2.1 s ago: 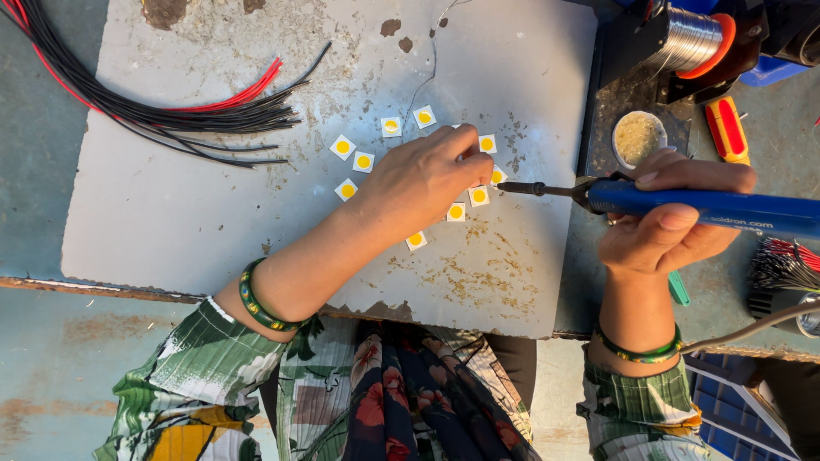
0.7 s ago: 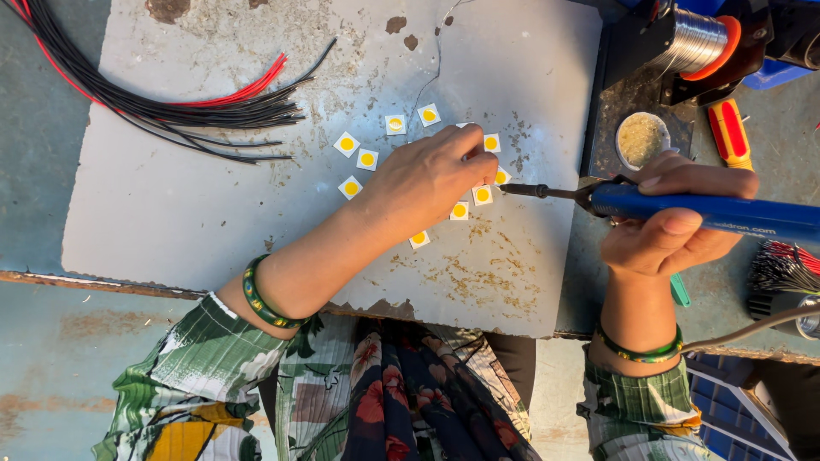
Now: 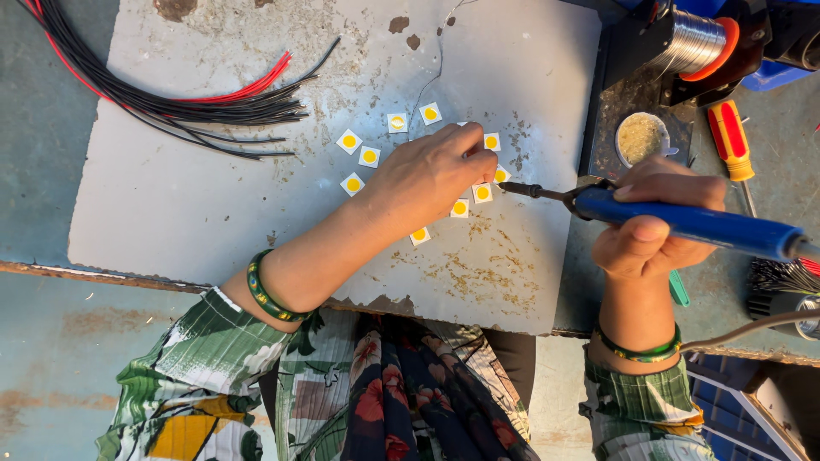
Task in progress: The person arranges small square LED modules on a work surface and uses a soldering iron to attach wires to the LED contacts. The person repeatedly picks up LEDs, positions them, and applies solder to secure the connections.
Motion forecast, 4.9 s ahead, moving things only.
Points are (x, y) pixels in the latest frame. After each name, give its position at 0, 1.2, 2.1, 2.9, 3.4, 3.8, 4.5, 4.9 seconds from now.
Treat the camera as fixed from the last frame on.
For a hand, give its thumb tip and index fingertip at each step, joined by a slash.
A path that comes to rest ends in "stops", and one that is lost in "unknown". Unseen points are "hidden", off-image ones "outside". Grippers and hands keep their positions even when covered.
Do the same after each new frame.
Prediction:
blue soldering iron: (651, 216) (664, 204) (681, 150) (651, 143) (649, 145) (627, 162) (672, 166) (662, 160)
thin strand of solder wire: (429, 81) (415, 78) hidden (385, 70) (385, 71) (392, 75) (403, 82) (402, 81)
left hand: (469, 179)/(481, 174) (466, 165)/(471, 164) (469, 142)/(466, 135) (455, 136)/(460, 130) (450, 136)/(462, 129) (452, 118)/(448, 116) (481, 153)/(477, 147) (477, 151)/(473, 147)
right hand: (647, 232)/(649, 188) (673, 216)/(673, 180) (712, 163)/(697, 135) (658, 147)/(641, 129) (658, 150)/(639, 133) (626, 175)/(626, 137) (689, 177)/(668, 146) (672, 166)/(655, 139)

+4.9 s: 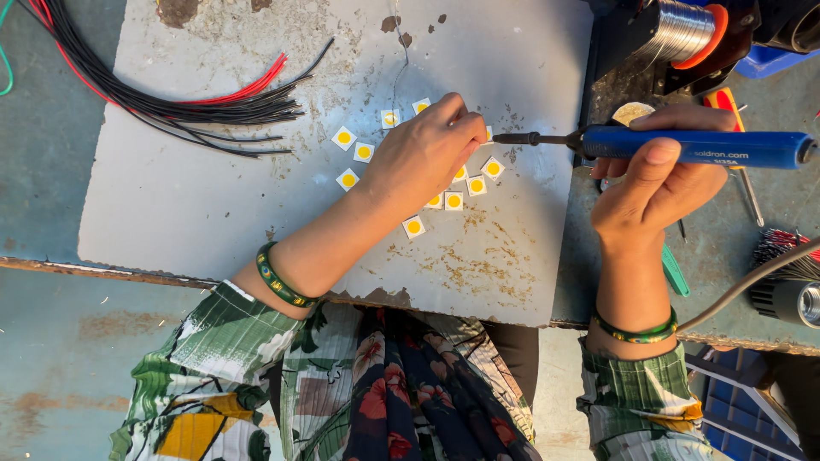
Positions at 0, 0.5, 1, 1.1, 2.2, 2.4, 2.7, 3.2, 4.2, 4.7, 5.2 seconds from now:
blue soldering iron: (651, 145) (640, 148) (676, 144) (684, 139) (625, 121) (625, 121) (621, 140) (616, 145) (601, 146) (620, 122) (610, 126)
thin strand of solder wire: (398, 77) (399, 76) hidden hidden (352, 33) (352, 33) (346, 25) (352, 30) (357, 31) (347, 31) (337, 30)
left hand: (473, 144)/(469, 141) (471, 146)/(474, 137) (426, 101)/(430, 89) (426, 105)/(433, 97) (443, 112)/(449, 110) (445, 111)/(450, 110) (438, 97)/(439, 94) (436, 121)/(440, 118) (441, 123)/(444, 123) (429, 100)/(429, 95) (434, 116)/(430, 113)
right hand: (659, 149)/(645, 125) (648, 151)/(636, 128) (713, 159)/(697, 128) (725, 151)/(706, 123) (631, 129)/(621, 111) (630, 126)/(617, 109) (623, 154)/(628, 116) (623, 162)/(623, 123) (605, 157)/(605, 125) (623, 129)/(622, 104) (626, 131)/(618, 108)

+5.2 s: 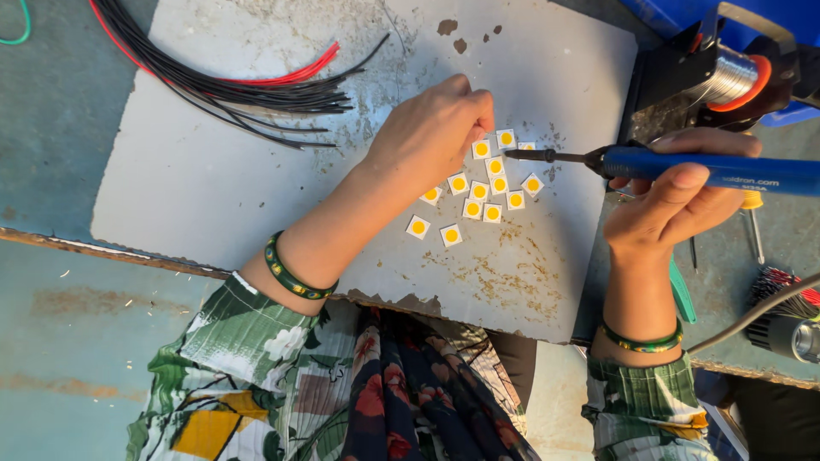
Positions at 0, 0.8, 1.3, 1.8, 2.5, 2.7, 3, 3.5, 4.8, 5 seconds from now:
blue soldering iron: (669, 166) (653, 162) (685, 146) (654, 150) (649, 152) (642, 156) (676, 180) (644, 181) (667, 183) (670, 179)
thin strand of solder wire: (395, 32) (398, 43) (442, 92) (481, 136) (482, 136) (482, 137) hidden hidden hidden hidden
left hand: (477, 130)/(475, 127) (473, 121)/(471, 118) (462, 116)/(464, 114) (465, 125)/(465, 126) (456, 127)/(465, 128) (456, 128)/(465, 127) (455, 105)/(453, 103) (457, 137)/(457, 137) (459, 119)/(459, 116) (467, 125)/(468, 121)
right hand: (694, 176)/(672, 149) (679, 177)/(665, 142) (746, 163)/(711, 137) (685, 157)/(664, 139) (676, 158)/(657, 140) (653, 169)/(641, 145) (720, 206)/(706, 153) (671, 198)/(664, 153) (709, 208)/(688, 155) (731, 202)/(706, 157)

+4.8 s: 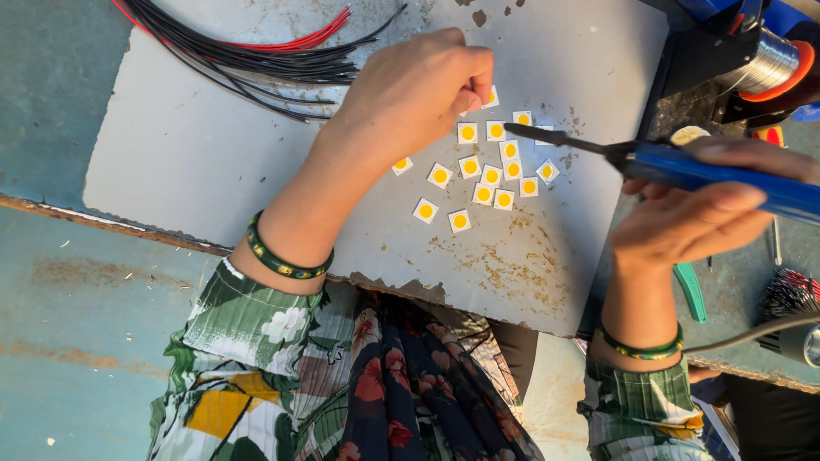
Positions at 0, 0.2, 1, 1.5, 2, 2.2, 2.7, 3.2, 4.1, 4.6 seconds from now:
blue soldering iron: (692, 174) (695, 170) (691, 170) (681, 181) (682, 180) (674, 184) (685, 165) (673, 164) (674, 170) (700, 187)
thin strand of solder wire: hidden hidden (437, 31) (437, 32) (440, 32) (439, 34) (422, 30) (421, 33) (436, 46) (445, 54)
left hand: (472, 99)/(473, 95) (481, 104)/(482, 101) (503, 143)/(503, 141) (505, 142)/(504, 140) (506, 138)/(505, 139) (506, 141)/(505, 142) (492, 126)/(490, 124) (483, 124)/(486, 124) (485, 116)/(489, 115) (509, 151)/(513, 142)
right hand: (738, 202)/(716, 144) (761, 197)/(735, 148) (749, 185)/(720, 139) (729, 195)/(717, 153) (728, 192)/(716, 153) (715, 199)/(708, 159) (742, 190)/(718, 153) (719, 187)/(705, 141) (728, 192)/(707, 148) (785, 204)/(760, 173)

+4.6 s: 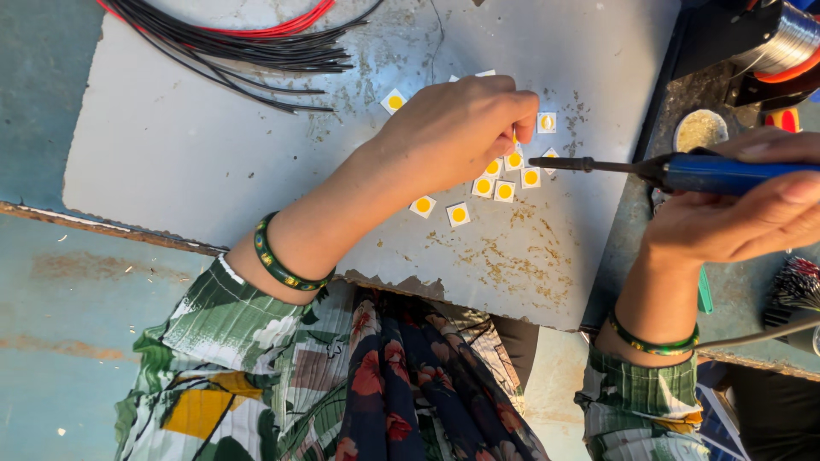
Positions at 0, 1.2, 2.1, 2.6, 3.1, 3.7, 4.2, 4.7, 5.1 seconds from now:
blue soldering iron: (711, 175) (693, 189) (699, 176) (686, 176) (697, 184) (724, 180) (715, 177) (723, 179) (714, 178)
thin strand of solder wire: (441, 38) (448, 50) (423, 39) (426, 39) (423, 27) (462, 55) (461, 56) (453, 53) (454, 55)
left hand: (509, 140)/(513, 131) (512, 150)/(519, 136) (497, 126)/(504, 118) (493, 130)/(505, 118) (494, 117)/(501, 108) (532, 147)/(536, 136) (528, 144)/(536, 134) (531, 139)/(535, 127) (530, 145)/(538, 135)
right hand: (802, 193)/(775, 159) (756, 200)/(737, 168) (771, 194)/(740, 159) (748, 190)/(732, 156) (763, 203)/(739, 167) outside/(779, 159) (802, 189)/(758, 158) (817, 191)/(782, 163) (801, 183)/(758, 155)

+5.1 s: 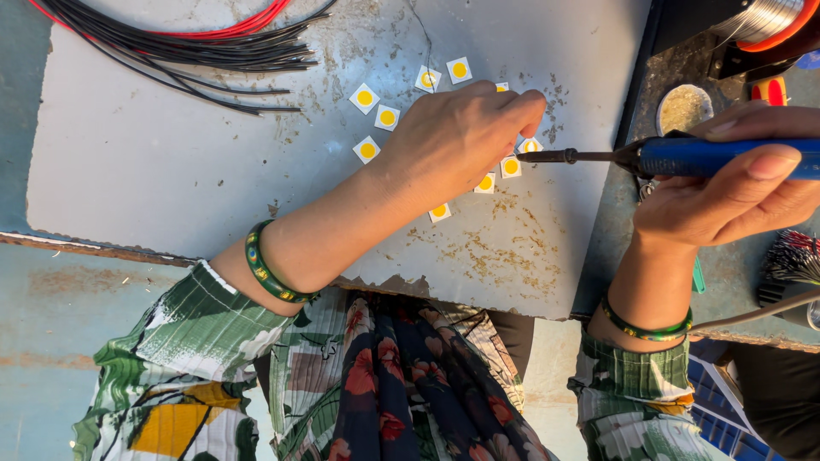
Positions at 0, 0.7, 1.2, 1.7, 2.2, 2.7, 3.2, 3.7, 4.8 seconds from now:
blue soldering iron: (694, 158) (710, 171) (708, 173) (689, 163) (688, 164) (704, 184) (690, 187) (684, 189) (691, 199)
thin strand of solder wire: (428, 45) (411, 38) (431, 51) (413, 50) (411, 49) (420, 62) (420, 64) (423, 62) (415, 58)
left hand: (511, 133)/(518, 122) (500, 123)/(502, 108) (508, 156)/(509, 144) (502, 143)/(487, 127) (485, 141)/(483, 133) (490, 163)/(488, 160) (491, 158)/(486, 158) (493, 158)/(488, 157) (488, 152)/(484, 149)
right hand: (780, 159)/(739, 131) (779, 168)/(790, 139) (801, 181)/(761, 161) (750, 171)/(735, 145) (744, 172)/(730, 144) (794, 200)/(756, 170) (755, 192)/(730, 168) (743, 196)/(712, 169) (764, 204)/(732, 183)

